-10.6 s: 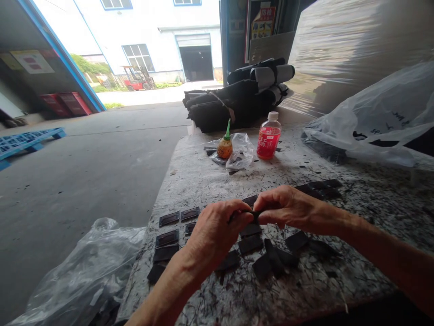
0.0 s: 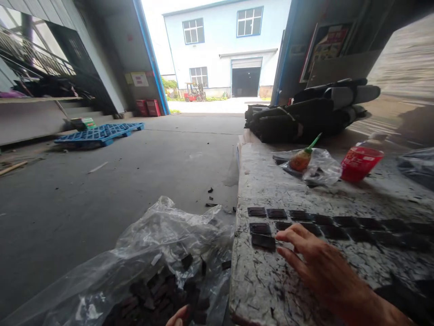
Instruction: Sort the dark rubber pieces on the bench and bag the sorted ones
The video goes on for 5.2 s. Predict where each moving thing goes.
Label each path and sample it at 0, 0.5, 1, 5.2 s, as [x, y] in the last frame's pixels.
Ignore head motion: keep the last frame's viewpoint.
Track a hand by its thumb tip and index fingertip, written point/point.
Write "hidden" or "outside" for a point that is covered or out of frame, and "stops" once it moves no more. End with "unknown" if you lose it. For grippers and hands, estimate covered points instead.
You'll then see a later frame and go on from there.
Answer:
dark rectangular rubber piece: [263, 242] [263, 240] outside hidden
right hand: [283, 246]/[275, 243] [276, 244]/[271, 241] outside outside

